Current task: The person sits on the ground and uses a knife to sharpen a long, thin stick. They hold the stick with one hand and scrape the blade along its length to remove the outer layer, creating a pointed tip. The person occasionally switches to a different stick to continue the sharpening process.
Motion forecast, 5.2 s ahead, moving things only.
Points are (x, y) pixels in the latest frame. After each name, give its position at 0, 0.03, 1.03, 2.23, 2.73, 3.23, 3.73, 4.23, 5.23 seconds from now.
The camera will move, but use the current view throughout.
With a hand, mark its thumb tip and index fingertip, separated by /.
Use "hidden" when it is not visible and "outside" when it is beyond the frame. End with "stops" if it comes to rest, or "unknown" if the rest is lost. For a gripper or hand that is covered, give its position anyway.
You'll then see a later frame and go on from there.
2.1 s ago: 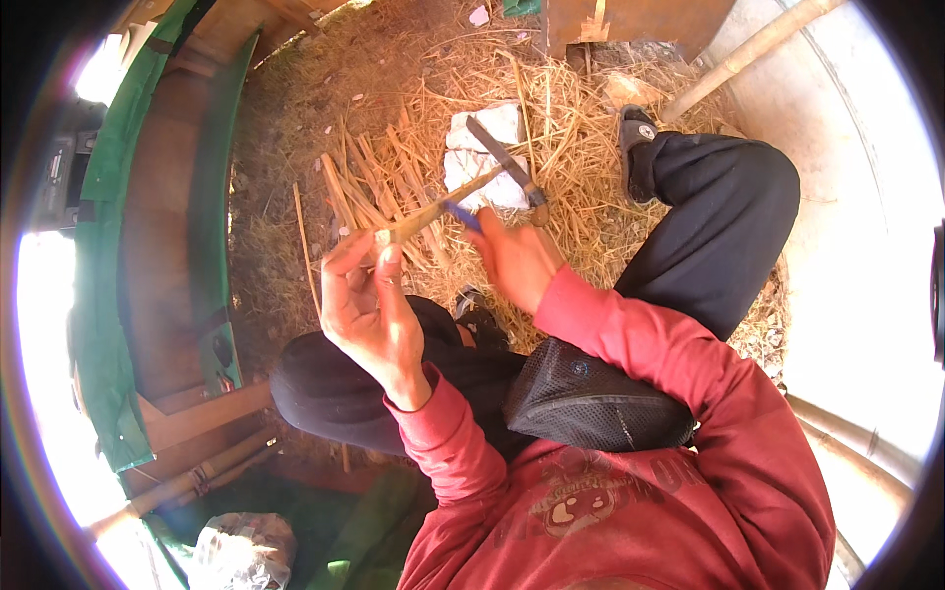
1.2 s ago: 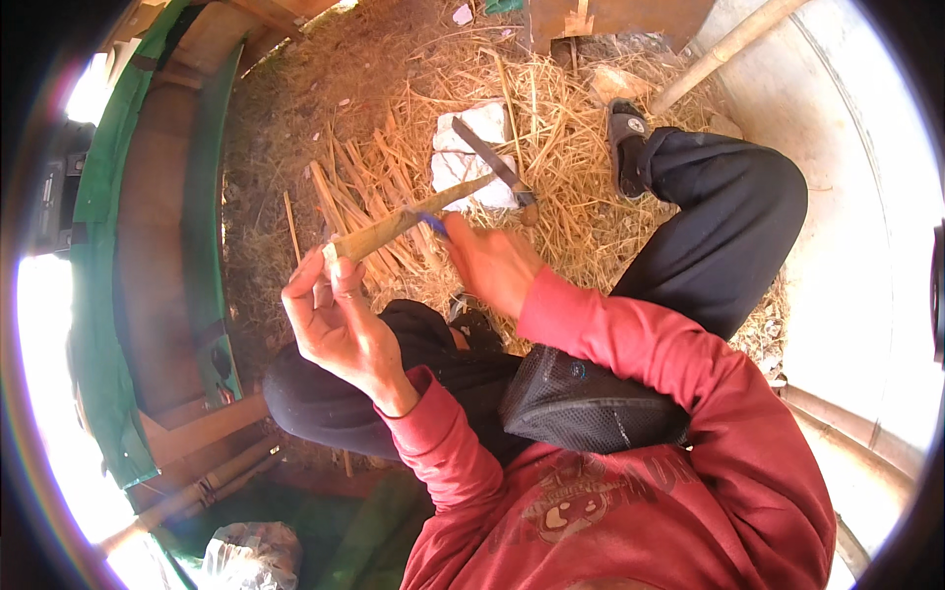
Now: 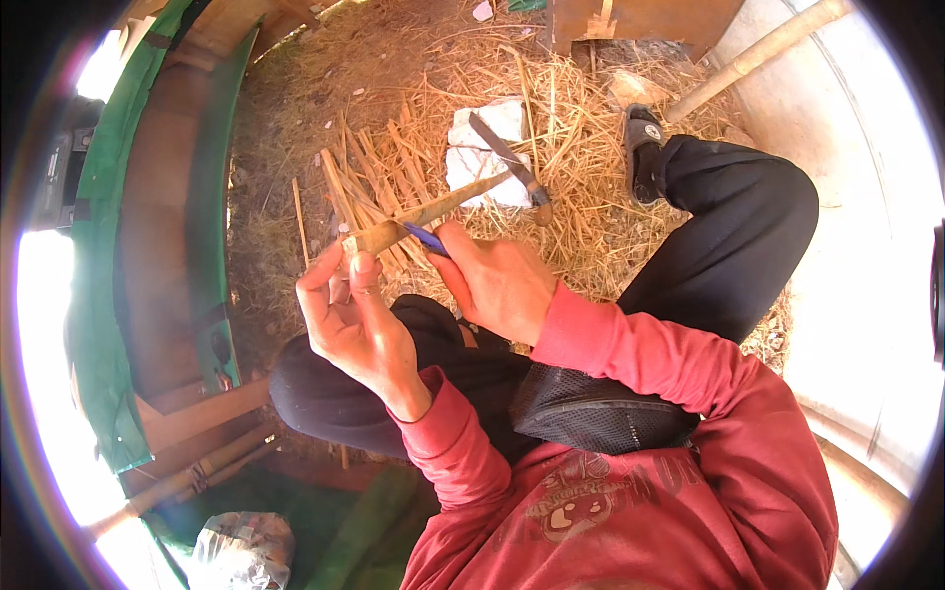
long thin bamboo stick: (422, 214) (425, 214) (420, 216) (404, 232) (397, 234) (410, 235) (412, 239) (408, 235) (412, 226)
blue-handled knife: (421, 236) (431, 232) (476, 192) (474, 206) (459, 192) (425, 235) (503, 201) (514, 181) (501, 202)
left hand: (353, 258)/(341, 250) (356, 257)/(342, 250) (342, 259)/(332, 252) (346, 265)/(340, 259) (340, 262)/(330, 256) (339, 268)/(331, 258) (348, 263)/(343, 251) (342, 270)/(330, 267) (340, 275)/(331, 274)
right hand: (445, 258)/(458, 241) (447, 255)/(460, 237) (484, 221)/(494, 210) (481, 227)/(485, 212) (469, 215)/(479, 209) (442, 256)/(454, 243) (511, 213)/(519, 201) (518, 200)/(523, 194) (481, 222)/(495, 214)

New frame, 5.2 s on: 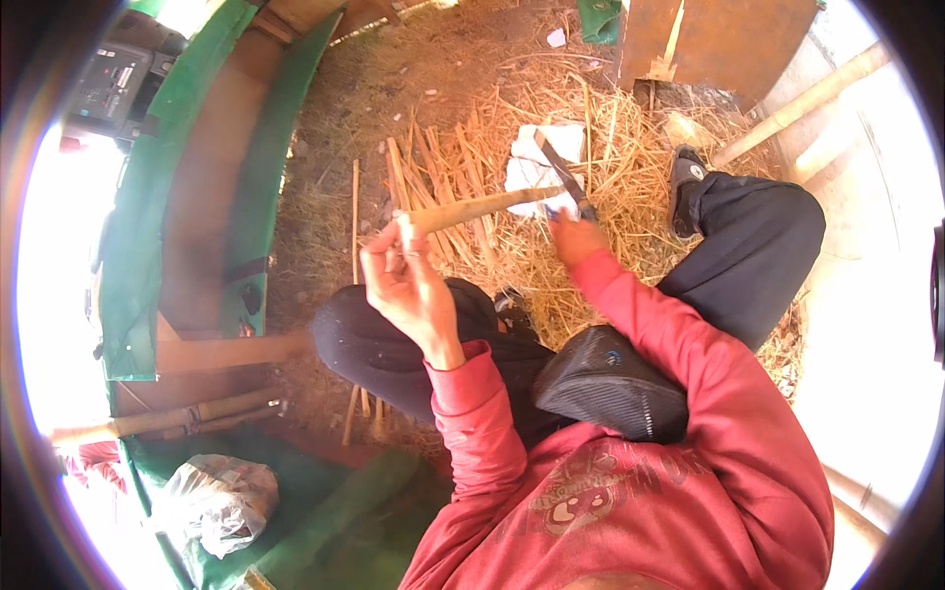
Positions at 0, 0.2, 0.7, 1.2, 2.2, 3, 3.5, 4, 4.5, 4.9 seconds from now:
long thin bamboo stick: (478, 206) (466, 217) (471, 209) (474, 216) (476, 213) (459, 238) (480, 215) (497, 227) (493, 226) (485, 228)
blue-handled knife: (548, 212) (526, 209) (548, 178) (476, 226) (484, 234) (524, 210) (529, 212) (525, 225) (512, 241) (520, 234)
left hand: (409, 235)/(399, 235) (407, 239)/(398, 238) (407, 231)/(401, 230) (403, 239)/(394, 236) (413, 249)/(406, 235) (403, 279)/(394, 264) (451, 273)/(444, 254) (441, 272)/(432, 251) (435, 272)/(419, 260) (424, 273)/(411, 260)
right hand: (529, 228)/(541, 223) (527, 225)/(541, 221) (553, 195)/(562, 200) (485, 246)/(500, 235) (507, 240)/(518, 239) (524, 226)/(545, 227) (540, 218)/(554, 227) (541, 235)/(546, 243) (528, 244)/(538, 248) (528, 248)/(537, 251)

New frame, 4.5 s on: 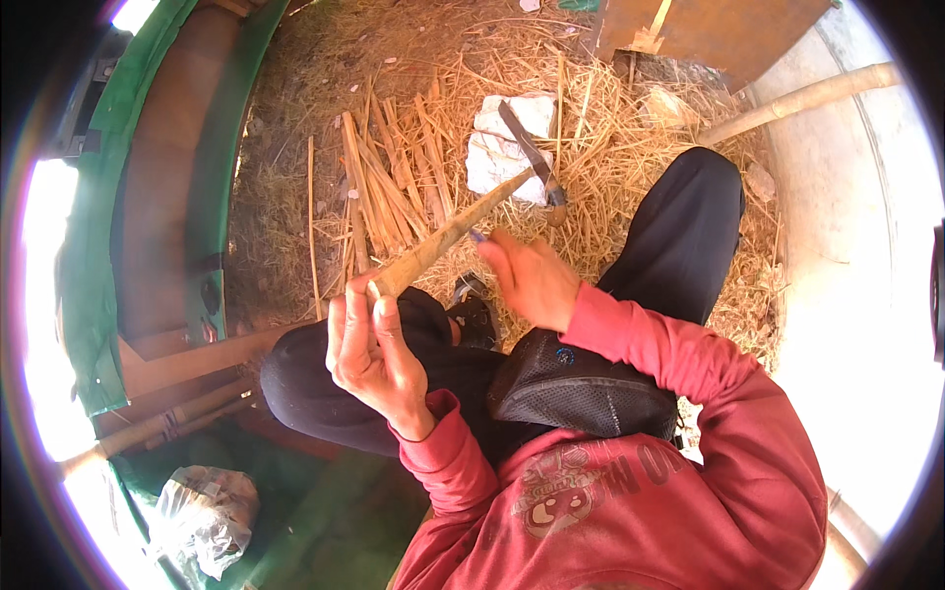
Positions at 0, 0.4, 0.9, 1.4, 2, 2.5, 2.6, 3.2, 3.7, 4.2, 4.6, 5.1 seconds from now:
long thin bamboo stick: (449, 233) (440, 235) (438, 234) (448, 228) (435, 238) (436, 236) (427, 241) (433, 236) (440, 231) (427, 240) stops
blue-handled knife: (475, 236) (485, 226) (466, 235) (550, 205) (491, 211) (477, 213) (451, 239) (445, 248) (490, 215) (463, 229) (515, 198) (483, 198)
left hand: (381, 292)/(364, 275) (369, 294)/(354, 276) (362, 299)/(346, 277) (362, 295)/(346, 271) (368, 289)/(361, 267) (358, 295)/(347, 273) (355, 297)/(344, 274) (357, 291)/(348, 275) (365, 287)/(357, 265) (361, 294)/(350, 272) stops
right hand: (494, 242)/(505, 244) (494, 244)/(505, 245) (481, 241)/(497, 248) (528, 219)/(538, 219) (493, 233)/(513, 243) (486, 230)/(501, 241) (484, 229)/(500, 237) (463, 252)/(477, 253) (490, 229)/(508, 242) (475, 236)/(495, 243) (517, 205)/(538, 214) (483, 214)/(498, 225)

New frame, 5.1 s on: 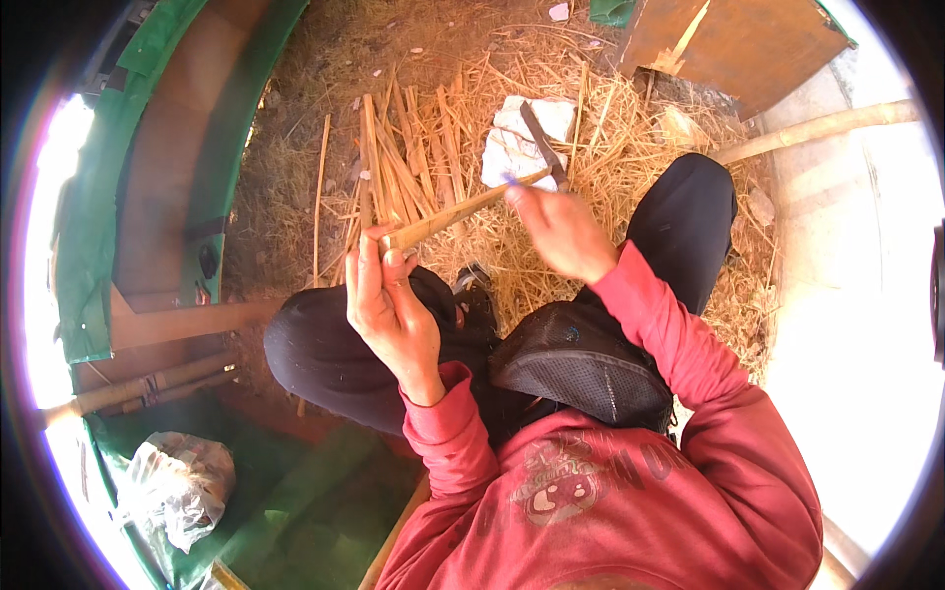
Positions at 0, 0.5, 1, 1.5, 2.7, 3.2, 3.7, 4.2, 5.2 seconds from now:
blue-handled knife: (511, 181) (506, 201) (536, 174) (524, 200) (523, 198) (494, 210) (490, 204) (556, 214) (544, 196)
right hand: (512, 195)/(520, 210) (505, 215)/(526, 223) (536, 185)/(546, 205) (518, 215)/(532, 223) (521, 215)/(533, 228) (497, 223)/(516, 232) (497, 212)/(507, 227) (533, 227)/(541, 226) (543, 200)/(559, 220)

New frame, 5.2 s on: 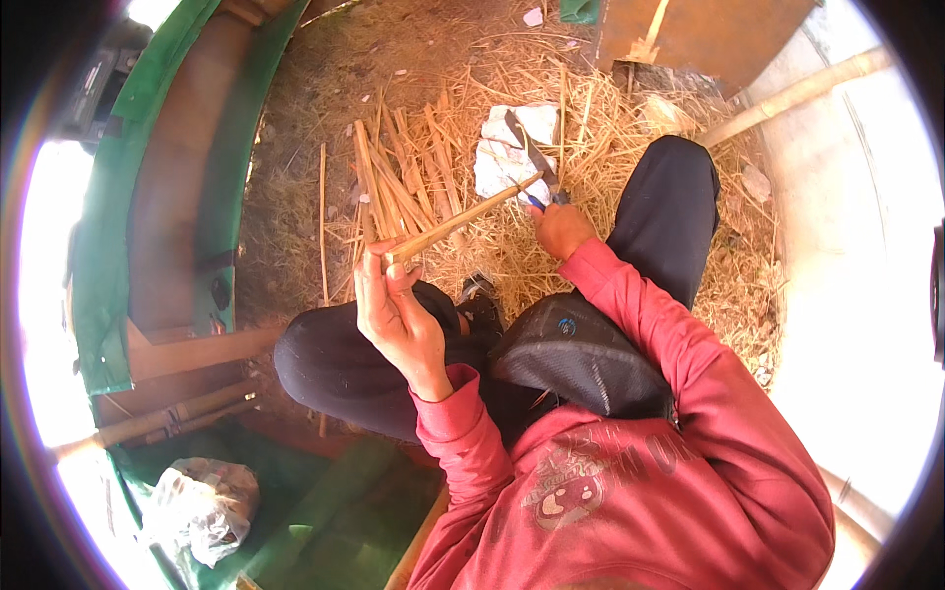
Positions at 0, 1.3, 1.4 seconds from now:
blue-handled knife: (533, 199) (536, 166) (526, 172)
left hand: (384, 260)/(382, 235) (378, 266)/(366, 246) (377, 267)/(363, 246)
right hand: (532, 203)/(551, 221) (531, 177)/(542, 182) (531, 177)/(542, 182)

